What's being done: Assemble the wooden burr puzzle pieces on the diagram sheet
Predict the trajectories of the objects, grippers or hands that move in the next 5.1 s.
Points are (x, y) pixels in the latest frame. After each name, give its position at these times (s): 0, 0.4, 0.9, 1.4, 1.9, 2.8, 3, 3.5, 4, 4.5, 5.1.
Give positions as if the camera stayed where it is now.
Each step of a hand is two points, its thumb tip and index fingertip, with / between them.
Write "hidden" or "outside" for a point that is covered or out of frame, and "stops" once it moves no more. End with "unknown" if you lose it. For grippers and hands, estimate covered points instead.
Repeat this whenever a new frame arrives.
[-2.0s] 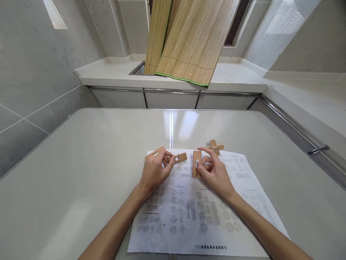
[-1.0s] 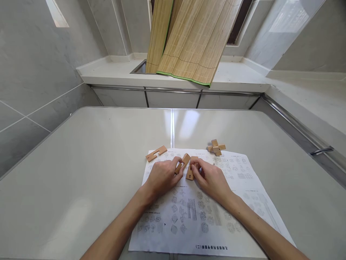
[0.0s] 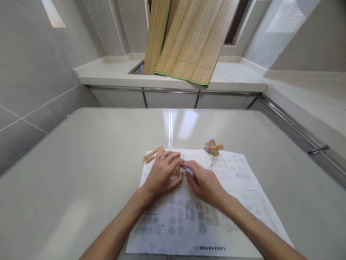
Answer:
reddish wooden slat with closed slot: (177, 168) (172, 160) (170, 154) (169, 153) stops
pale notched wooden block: (214, 147) (214, 147) (214, 147) (214, 147) (211, 146) (183, 166) (184, 168) (185, 169) (185, 168) (182, 165) (183, 158)
pale notched wooden block: (209, 149) (209, 149) (209, 149) (209, 149) (206, 148) (179, 167) (179, 168) (180, 169) (180, 168) (178, 168) (192, 162)
pale notched wooden block marked 3: (218, 147) (218, 147) (218, 147) (218, 147) (213, 151) (182, 162) (184, 163) (185, 166) (187, 163) (184, 162) (183, 158)
left hand: (181, 171)/(185, 163) (172, 163)/(175, 151) (170, 159)/(168, 149) (176, 164)/(180, 154) (179, 169)/(184, 165) (191, 172)/(186, 156) (191, 175)/(187, 156) (193, 182)/(188, 159) (193, 181)/(187, 158) (192, 180)/(185, 161) (190, 169)/(190, 164)
right hand: (189, 173)/(181, 166) (189, 174)/(181, 167) (188, 174)/(182, 169) (204, 157)/(201, 156) (208, 151)/(210, 149) (190, 169)/(189, 165) (188, 171)/(186, 172) (189, 174)/(187, 175) (188, 171)/(189, 168) (187, 169)/(188, 168) (190, 174)/(191, 156)

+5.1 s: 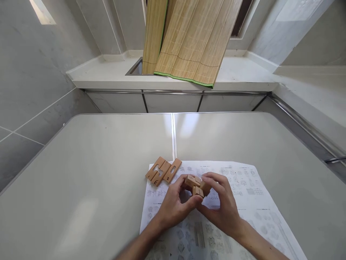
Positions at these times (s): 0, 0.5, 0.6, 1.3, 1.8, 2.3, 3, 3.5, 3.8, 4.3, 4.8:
pale notched wooden block: (197, 191) (186, 184) (187, 186) (196, 196) (187, 186) (182, 187) (183, 189) (181, 189) (180, 193) (176, 196) (173, 189)
pale notched wooden block: (205, 188) (194, 189) (193, 191) (190, 196) (192, 186) (191, 188) (189, 189) (187, 189) (186, 192) (182, 195) (179, 199)
pale notched wooden block marked 3: (194, 181) (187, 175) (187, 176) (192, 182) (203, 174) (205, 180) (196, 186) (192, 189) (191, 192) (187, 196) (186, 198)
left hand: (204, 197)/(200, 184) (190, 187)/(189, 171) (192, 189)/(190, 172) (204, 207)/(194, 177) (196, 202)/(189, 174) (186, 201)/(185, 177) (187, 201)/(186, 179) (189, 203)/(187, 179) (192, 206)/(194, 183) (187, 208)/(192, 186) (182, 185)/(181, 175)
right hand: (200, 195)/(203, 178) (196, 194)/(194, 172) (192, 195)/(191, 173) (199, 189)/(195, 181) (209, 182)/(207, 186) (208, 184)/(215, 191) (200, 195)/(201, 198) (196, 201)/(193, 198) (196, 203)/(191, 201) (199, 195)/(194, 197) (195, 201)/(188, 200)

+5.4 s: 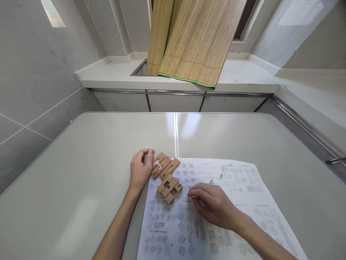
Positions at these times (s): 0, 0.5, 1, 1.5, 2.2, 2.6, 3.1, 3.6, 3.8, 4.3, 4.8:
reddish wooden slat with side notch: (158, 160) (158, 160) (158, 160) (158, 160) (158, 160) (158, 160) (158, 160) (160, 157) (159, 156) (164, 154) (172, 152)
reddish wooden slat with side notch, marked 3: (161, 167) (161, 167) (161, 167) (161, 167) (161, 167) (161, 167) (161, 167) (163, 162) (163, 162) (167, 160) (175, 158)
reddish wooden slat with closed slot: (170, 169) (170, 169) (170, 169) (170, 169) (170, 169) (170, 169) (170, 169) (170, 169) (170, 169) (174, 165) (181, 163)
left hand: (151, 151)/(154, 154) (152, 152)/(156, 156) (152, 152)/(155, 156) (155, 151)/(157, 155) (156, 151)/(158, 154) (157, 151)/(158, 154) (153, 151)/(156, 154) (167, 166)/(158, 163) (170, 166)/(159, 167) (170, 164)/(163, 168) (178, 164)/(171, 165)
right hand: (196, 198)/(188, 200) (196, 196)/(191, 198) (195, 195)/(190, 198) (195, 195)/(190, 198) (195, 195)/(191, 199) (200, 205)/(197, 209) (198, 201)/(194, 205) (198, 202)/(194, 205) (198, 202)/(193, 205) stops

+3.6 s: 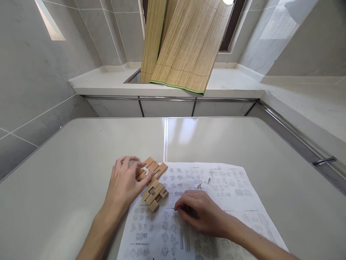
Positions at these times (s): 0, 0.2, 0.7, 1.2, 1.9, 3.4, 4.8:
reddish wooden slat with side notch: (147, 162) (147, 162) (150, 160) (159, 157) (168, 160) (172, 170) (175, 173)
reddish wooden slat with side notch, marked 3: (151, 168) (151, 168) (154, 166) (162, 164) (170, 167) (178, 179) (184, 183)
reddish wooden slat with closed slot: (158, 173) (158, 173) (161, 171) (168, 169) (177, 173) (185, 184) (192, 189)
pale notched wooden block: (149, 190) (149, 190) (149, 190) (149, 190) (158, 187) (137, 177) (137, 177)
pale notched wooden block: (155, 194) (155, 194) (155, 194) (155, 194) (160, 193) hidden (142, 181)
pale notched wooden block marked 3: (159, 199) (159, 199) (159, 199) (159, 199) (163, 200) hidden (145, 184)
left hand: (152, 172)/(145, 169) (156, 172)/(145, 174) (157, 170)/(149, 175) (165, 170)/(157, 171) (168, 201)/(164, 178) (172, 175)/(171, 169) (188, 192)/(184, 196)
right hand: (182, 210)/(178, 214) (183, 210)/(177, 214) (182, 210)/(177, 214) (183, 208)/(177, 211) (183, 202)/(179, 204) (185, 194)/(183, 180) (183, 201)/(191, 176)

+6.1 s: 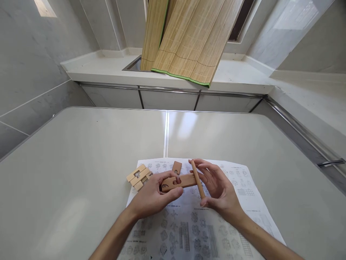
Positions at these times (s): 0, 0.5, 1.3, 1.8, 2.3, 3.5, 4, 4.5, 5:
reddish wooden slat with side notch: (176, 170) (176, 170) (176, 170) (176, 170) (176, 170) (176, 170) (176, 170) (176, 183) (181, 190)
reddish wooden slat with side notch, marked 3: (179, 183) (178, 184) (180, 187) (186, 190) (187, 190) (186, 190) (175, 172) (169, 164) (172, 167)
reddish wooden slat with closed slot: (198, 180) (197, 182) (193, 187) (191, 192) (191, 192) (190, 192) (178, 173) (171, 164) (175, 168)
left hand: (184, 189)/(178, 190) (185, 186)/(178, 193) (187, 189)/(183, 196) (188, 186)/(183, 201) (187, 186)/(181, 201) (187, 186)/(181, 201) (175, 169)/(174, 183) (167, 162)/(168, 174) (171, 166)/(171, 179)
right hand: (199, 203)/(200, 168) (200, 206)/(198, 168) (194, 216)/(194, 174) (191, 220)/(192, 178) (190, 222)/(192, 178) (190, 222)/(191, 179) (193, 190)/(188, 172) (182, 206)/(175, 188) (182, 205)/(178, 177)

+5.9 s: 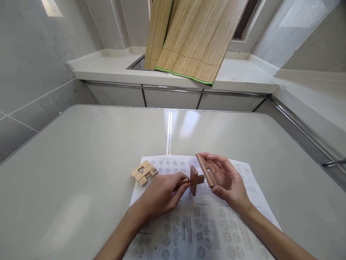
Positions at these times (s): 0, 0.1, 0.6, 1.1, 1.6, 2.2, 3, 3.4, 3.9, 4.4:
reddish wooden slat with side notch: (205, 171) (204, 173) (201, 180) (202, 181) (198, 185) (196, 184) (194, 182) (194, 184) (195, 188) (194, 191)
reddish wooden slat with closed slot: (194, 181) (195, 181) (194, 188) (194, 189) (198, 179) (197, 178) (197, 176) (197, 176) (195, 177) (193, 178)
left hand: (187, 184)/(188, 190) (188, 186)/(188, 191) (187, 188)/(190, 191) (187, 189)/(190, 192) (188, 189)/(188, 193) (185, 185)/(186, 189) (186, 183)/(187, 189) (187, 185)/(189, 190) (186, 180)/(187, 183) (193, 193)/(193, 173)
right hand: (211, 189)/(208, 159) (208, 194)/(207, 161) (202, 203)/(202, 165) (202, 202)/(200, 165) (198, 205)/(195, 169) (197, 204)/(193, 167) (199, 201)/(193, 170) (199, 200)/(193, 170) (195, 202)/(189, 173) (194, 204)/(191, 175)

